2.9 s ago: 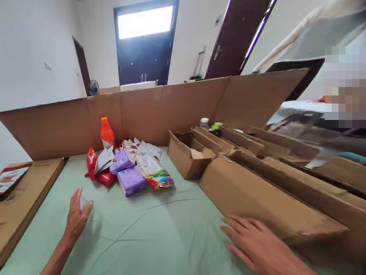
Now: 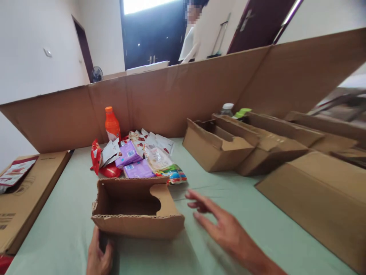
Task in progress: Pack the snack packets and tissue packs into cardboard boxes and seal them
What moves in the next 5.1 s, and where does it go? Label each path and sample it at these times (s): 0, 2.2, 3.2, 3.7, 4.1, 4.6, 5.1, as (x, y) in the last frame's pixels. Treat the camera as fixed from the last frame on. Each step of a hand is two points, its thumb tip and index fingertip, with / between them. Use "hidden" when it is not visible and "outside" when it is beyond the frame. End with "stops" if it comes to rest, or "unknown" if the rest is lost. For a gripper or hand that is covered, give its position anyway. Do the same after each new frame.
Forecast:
small cardboard box: (139, 209) (143, 221) (147, 217) (161, 222) (158, 223) (151, 218) (146, 211)
large red and clear cracker bag: (164, 163) (171, 155) (135, 181) (145, 185) (146, 206) (129, 204) (132, 208)
left hand: (109, 235)/(106, 220) (106, 227)/(116, 226) (113, 224)/(122, 229) (112, 221)/(123, 223) (108, 226)/(117, 223) (110, 226)/(120, 225) (111, 230)/(122, 230)
right hand: (188, 208)/(178, 189) (166, 184)/(157, 187) (161, 182)/(159, 188) (179, 187)/(168, 191) (178, 196)/(165, 201) (148, 197)/(146, 203) (153, 208)/(144, 210)

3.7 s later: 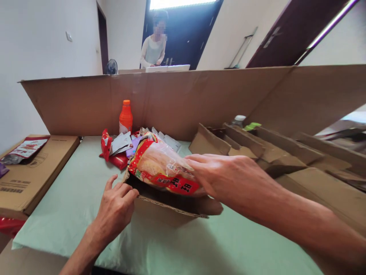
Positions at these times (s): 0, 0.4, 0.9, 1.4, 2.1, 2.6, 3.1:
small cardboard box: (169, 205) (167, 205) (162, 199) (163, 190) (169, 191) (161, 195) (156, 200)
large red and clear cracker bag: (165, 168) (163, 185) (144, 184) (145, 188) (156, 185) hidden hidden
left hand: (129, 194)/(138, 197) (125, 197)/(133, 196) (126, 198)/(136, 198) (127, 201)/(137, 202) (128, 191)/(125, 176) (127, 189)/(128, 173) (138, 200)/(143, 180)
right hand: (197, 173)/(185, 176) (194, 180)/(180, 184) (162, 180)/(159, 186) (163, 192)/(153, 193) (184, 203)/(180, 180) (173, 192)/(164, 171) (173, 205)/(159, 189)

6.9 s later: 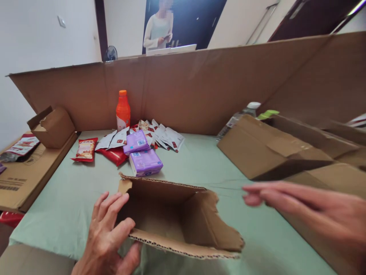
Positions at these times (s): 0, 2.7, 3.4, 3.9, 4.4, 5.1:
cardboard box with clear tape: (177, 218) (168, 219) (174, 218) (174, 213) (175, 211) (172, 214)
purple tissue pack: (136, 142) (179, 216) (135, 206) (143, 205) stops
purple tissue pack: (146, 162) (146, 162) (146, 162) (146, 162) (147, 164) (240, 177)
left hand: (128, 233)/(136, 228) (135, 244)/(143, 241) (131, 248)/(141, 245) (128, 240)/(137, 240) (126, 238)/(138, 235) (129, 241)/(139, 240)

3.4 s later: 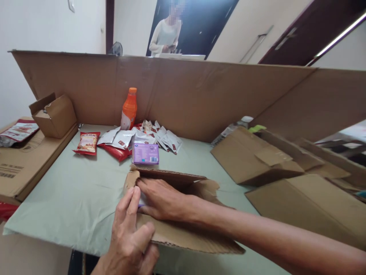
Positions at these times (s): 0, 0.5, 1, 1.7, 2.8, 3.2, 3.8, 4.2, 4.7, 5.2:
cardboard box with clear tape: (180, 212) (202, 196) (213, 191) (224, 225) (214, 229) (223, 221) (244, 201) (209, 194) (199, 199) (139, 207)
purple tissue pack: (141, 200) (152, 199) (152, 199) (152, 199) (152, 199) (152, 199) (152, 199) (152, 199) hidden hidden
purple tissue pack: (145, 154) (145, 154) (153, 161) (279, 171) (201, 200) (181, 206) (189, 201) (189, 201) hidden hidden
left hand: (143, 239)/(154, 236) (139, 231)/(149, 232) (137, 230)/(151, 227) (142, 232)/(154, 231) (146, 233)/(158, 234) (148, 229)/(159, 230) (145, 222)/(144, 194) (145, 201)/(144, 181) (145, 203)/(152, 185) (110, 236)/(117, 213)
right hand: (140, 208)/(134, 194) (155, 144)/(149, 138) (155, 168)/(152, 147) (279, 178)/(272, 137) (215, 198)/(199, 199) (191, 208)/(169, 192) (234, 217)/(213, 199) (232, 204)/(227, 177) (208, 219)/(196, 196) unknown

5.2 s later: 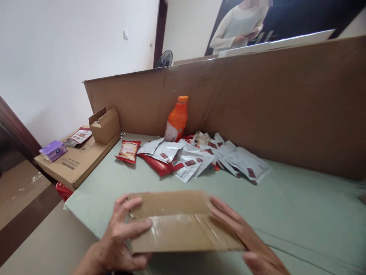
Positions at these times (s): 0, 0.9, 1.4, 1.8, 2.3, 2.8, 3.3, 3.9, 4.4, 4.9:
cardboard box with clear tape: (180, 225) (89, 139) stops
cardboard box with notched flaps: hidden hidden hidden hidden hidden hidden hidden hidden (257, 266) (230, 226)
red peanut snack packet: (128, 150) (128, 150) (131, 144) (122, 148) (198, 149) stops
left hand: (142, 245)/(152, 224) (83, 153)/(72, 142) (134, 151)/(127, 144) (117, 144)/(115, 144) (166, 148)/(165, 141) (154, 176)/(152, 169) (171, 182)/(161, 169) (179, 244)/(189, 227) (198, 263)/(206, 269) (193, 234)/(189, 231)

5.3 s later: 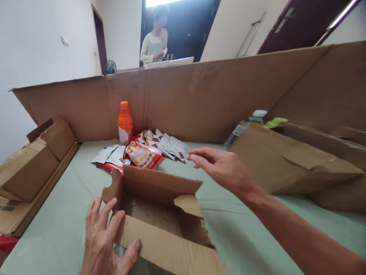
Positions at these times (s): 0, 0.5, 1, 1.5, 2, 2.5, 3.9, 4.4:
cardboard box with notched flaps: (160, 222) (159, 219) (162, 233) (171, 242) (177, 246) (172, 230) (163, 222) (163, 218)
red peanut snack packet: (143, 156) (137, 158) (221, 200) (215, 209) (195, 238) (159, 220) (181, 223) (176, 220)
white sachet with red label: (180, 148) (180, 148) (180, 148) (180, 148) (180, 148) (180, 148) (188, 150) (193, 159)
left hand: (129, 235)/(125, 216) (129, 232)/(128, 218) (133, 245)/(129, 233) (145, 254)/(138, 239) (142, 253)/(120, 217) (140, 247)/(123, 214) (154, 241)/(167, 226) (146, 229)/(166, 219)
right hand: (185, 158)/(184, 159) (151, 162)/(153, 165) (231, 187)/(232, 186) unknown

